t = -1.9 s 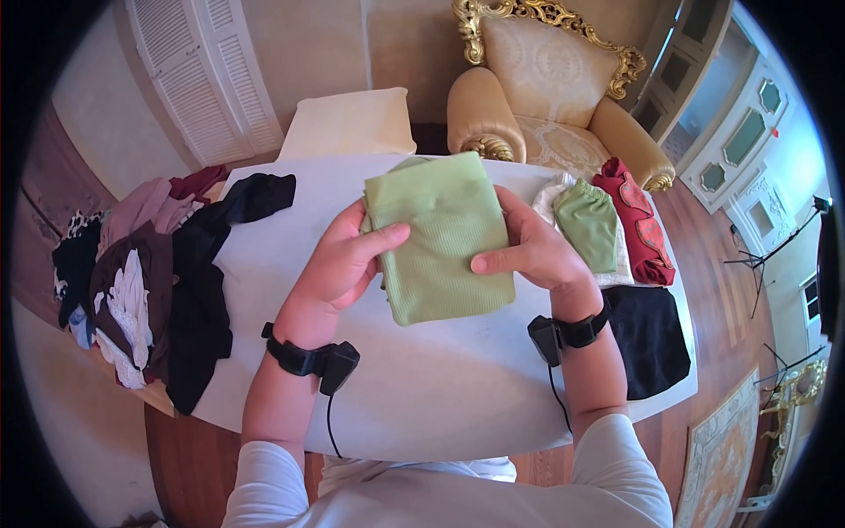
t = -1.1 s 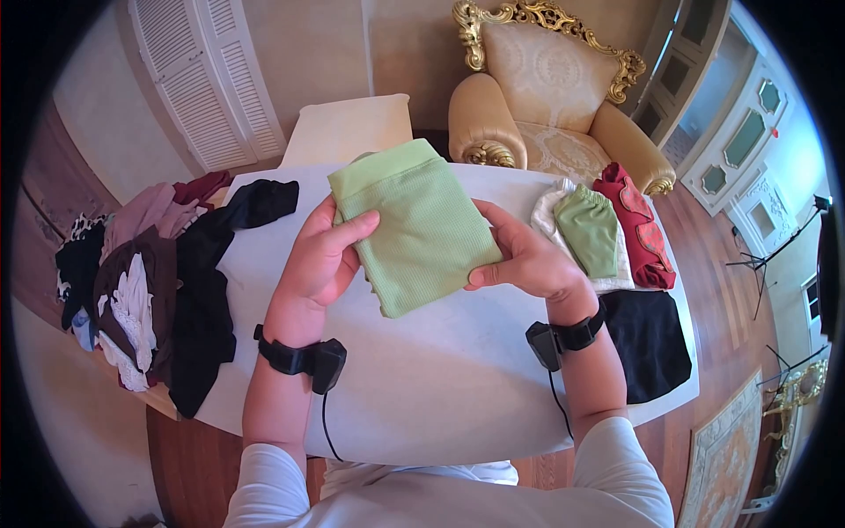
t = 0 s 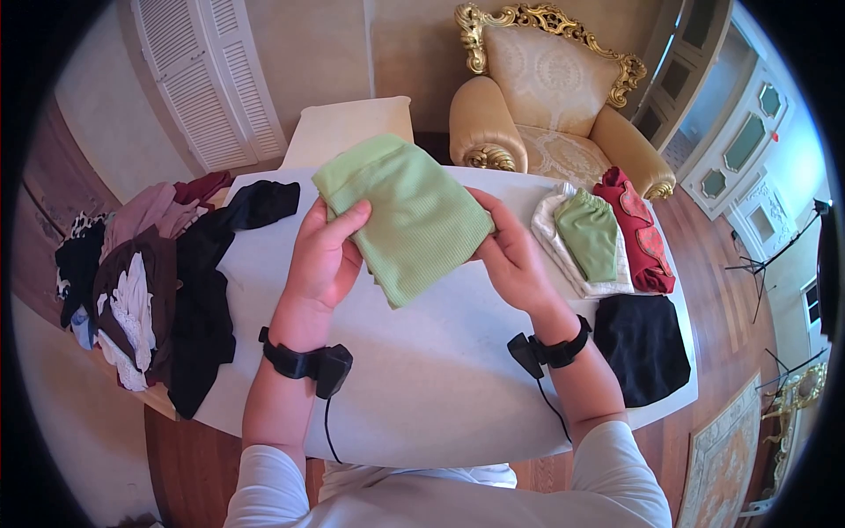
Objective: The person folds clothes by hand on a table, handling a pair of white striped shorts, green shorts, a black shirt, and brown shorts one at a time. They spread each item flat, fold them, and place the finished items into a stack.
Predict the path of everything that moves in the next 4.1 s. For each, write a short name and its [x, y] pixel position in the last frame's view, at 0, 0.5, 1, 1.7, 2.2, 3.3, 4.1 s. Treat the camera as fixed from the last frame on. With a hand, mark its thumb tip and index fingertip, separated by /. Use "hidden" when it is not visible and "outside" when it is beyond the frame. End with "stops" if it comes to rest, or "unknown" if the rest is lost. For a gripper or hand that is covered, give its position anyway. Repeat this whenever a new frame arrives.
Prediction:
green ribbed shorts: [404, 218] [401, 220] [394, 219] [397, 233] [423, 269] [463, 299] [657, 341]
left hand: [364, 202]/[365, 175] [358, 201]/[361, 176] [353, 198]/[355, 174] [358, 207]/[364, 172] [396, 244]/[405, 202] [411, 261]/[420, 255] [414, 261]/[423, 246]
right hand: [475, 233]/[463, 192] [482, 229]/[467, 186] [479, 227]/[464, 196] [459, 262]/[439, 233] [455, 281]/[427, 242] [492, 275]/[481, 236] [679, 317]/[671, 299]

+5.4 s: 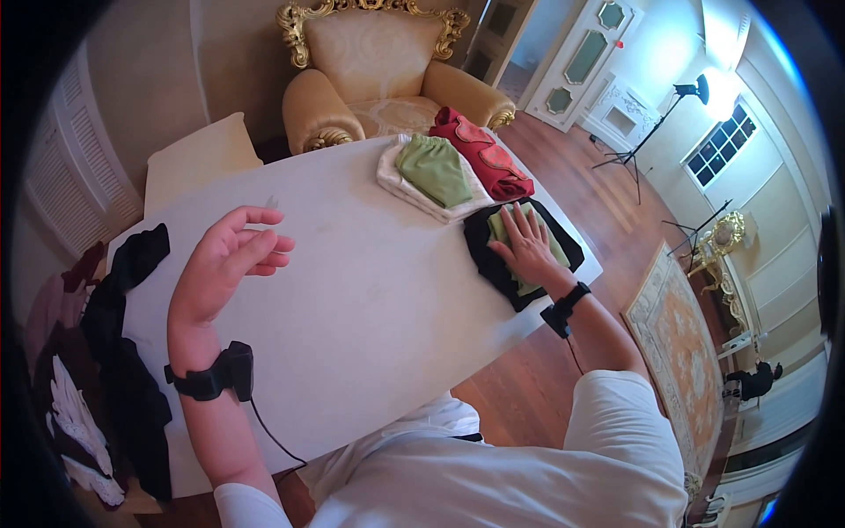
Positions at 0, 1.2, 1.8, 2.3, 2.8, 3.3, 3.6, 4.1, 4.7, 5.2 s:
dark brown top with white lace collar: [77, 416] [77, 416] [77, 416] [77, 416] [77, 416] [79, 417] [69, 415] [139, 373] [142, 374] [132, 365]
left hand: [271, 227]/[280, 221] [260, 227]/[270, 213] [246, 211]/[242, 200] [278, 239]/[272, 233] [176, 325]/[159, 305] [70, 434]/[68, 442] unknown
right hand: [493, 244]/[504, 208] [382, 245]/[395, 189] [261, 231]/[249, 226] [260, 240]/[251, 240] [254, 251]/[248, 247] [251, 257]/[245, 255] stops

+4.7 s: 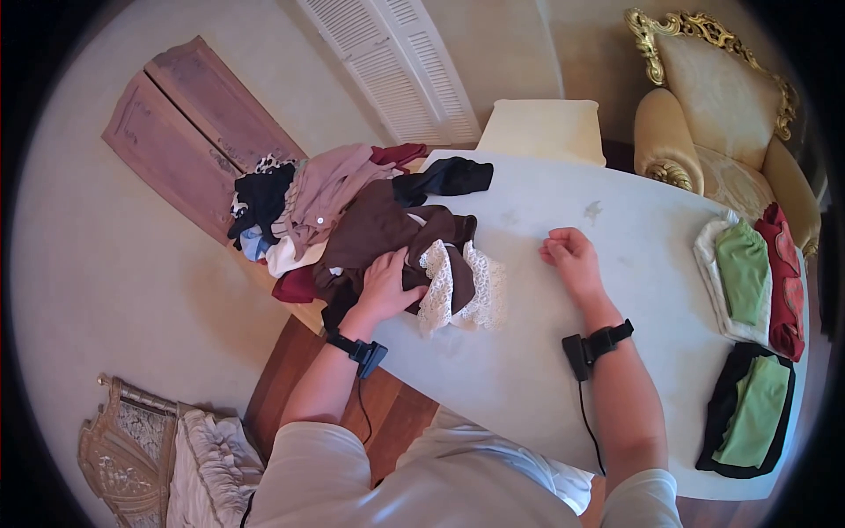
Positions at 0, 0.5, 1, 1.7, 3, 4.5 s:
dark brown top with white lace collar: [403, 255] [397, 244] [316, 200] [340, 252] stops
pinkish-brown shorts with straps: [325, 190] [325, 190] [325, 190] [320, 179] [303, 184] [333, 192]
left hand: [422, 288]/[404, 248] [367, 225]/[364, 217] [261, 162]/[264, 152] [304, 217]/[295, 217] [258, 202]/[258, 198] [276, 136]/[281, 144]

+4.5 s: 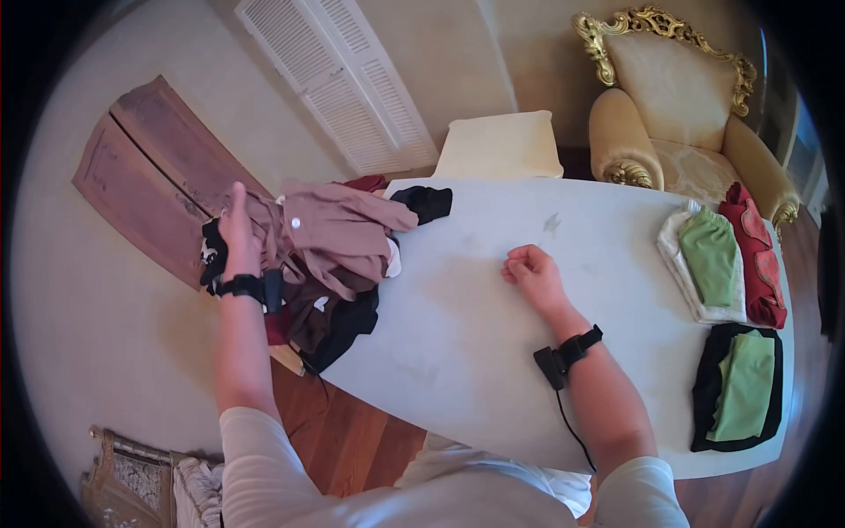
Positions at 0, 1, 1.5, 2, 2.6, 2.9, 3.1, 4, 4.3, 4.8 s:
pinkish-brown shorts with straps: [297, 235] [551, 303] [581, 300] [545, 295] [529, 260] [517, 237] [505, 246] stops
dusty pink buttoned garment: [359, 238] [337, 226] stops
left hand: [238, 183]/[243, 190] [485, 212]/[490, 210] [495, 254]/[495, 248] [516, 281]/[524, 221] [463, 218]/[469, 208] [435, 212]/[444, 174] [427, 210]/[442, 180] [429, 211]/[435, 174] [434, 210]/[437, 183] [427, 207]/[427, 187]
right hand: [512, 264]/[510, 261] [597, 194]/[589, 182] [539, 331]/[545, 312] [557, 245]/[546, 240] [582, 204]/[586, 194] [609, 183]/[601, 189] [603, 190]/[597, 190] [605, 187]/[601, 178] [607, 188]/[603, 182] [608, 200]/[601, 192]

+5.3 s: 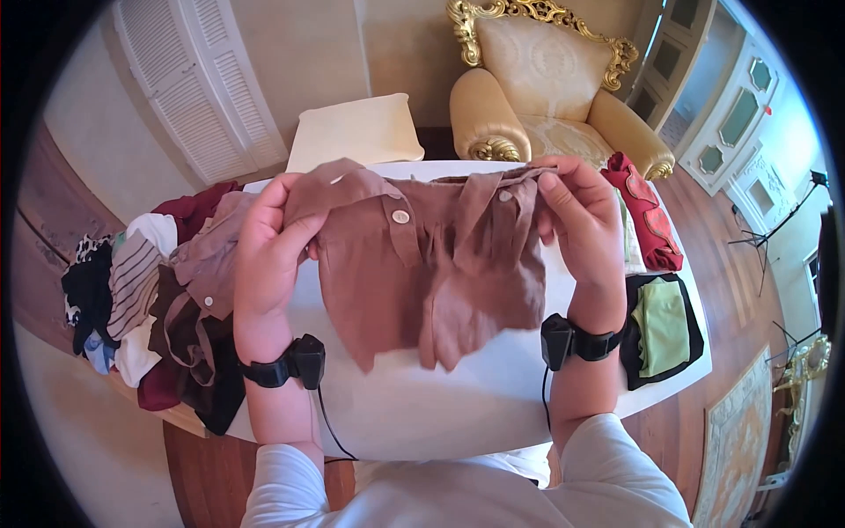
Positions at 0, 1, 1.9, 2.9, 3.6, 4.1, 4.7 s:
pinkish-brown shorts with straps: [430, 264] [421, 270] [422, 272] [423, 311] stops
left hand: [317, 210]/[319, 182] [290, 215]/[286, 171] [286, 233]/[289, 186] [396, 275]/[394, 254] [389, 262]/[388, 238] [413, 279]/[400, 231] [409, 267]/[408, 236]
right hand: [544, 178]/[533, 168] [567, 177]/[556, 169] [574, 186]/[559, 179] [459, 242]/[451, 226] [455, 261]/[454, 252] [432, 283]/[425, 238] [437, 252]/[443, 217]

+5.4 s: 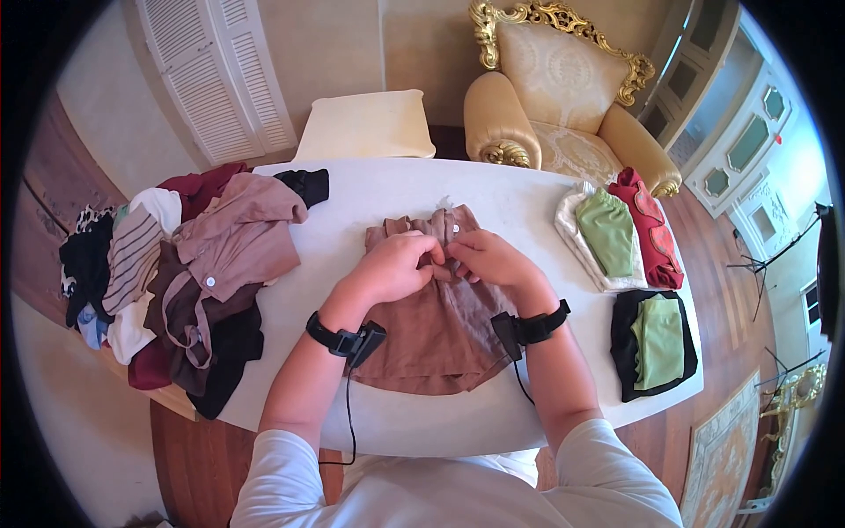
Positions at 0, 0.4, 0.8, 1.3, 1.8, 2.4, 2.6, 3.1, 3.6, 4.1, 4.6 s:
pinkish-brown shorts with straps: [429, 312] [430, 312] [430, 314] [429, 313] [429, 311] [428, 308] [428, 297] [430, 289] [427, 271] [426, 250] [427, 247]
left hand: [429, 267]/[435, 259] [441, 261]/[440, 250] [455, 296]/[461, 285] [435, 272]/[437, 265] [423, 289]/[403, 272] [408, 297]/[389, 275] [398, 291]/[383, 261] [355, 284]/[334, 283] [346, 246]/[328, 239] [343, 235]/[323, 238] [342, 259]/[324, 254]
right hand: [450, 251]/[447, 258] [453, 255]/[451, 264] [453, 256]/[467, 257] [450, 270]/[465, 263] [444, 274]/[452, 272] [459, 270]/[452, 261] [466, 262]/[460, 251] [500, 258]/[509, 240] [508, 246]/[516, 237] [509, 240]/[521, 228] [523, 243]/[526, 236]

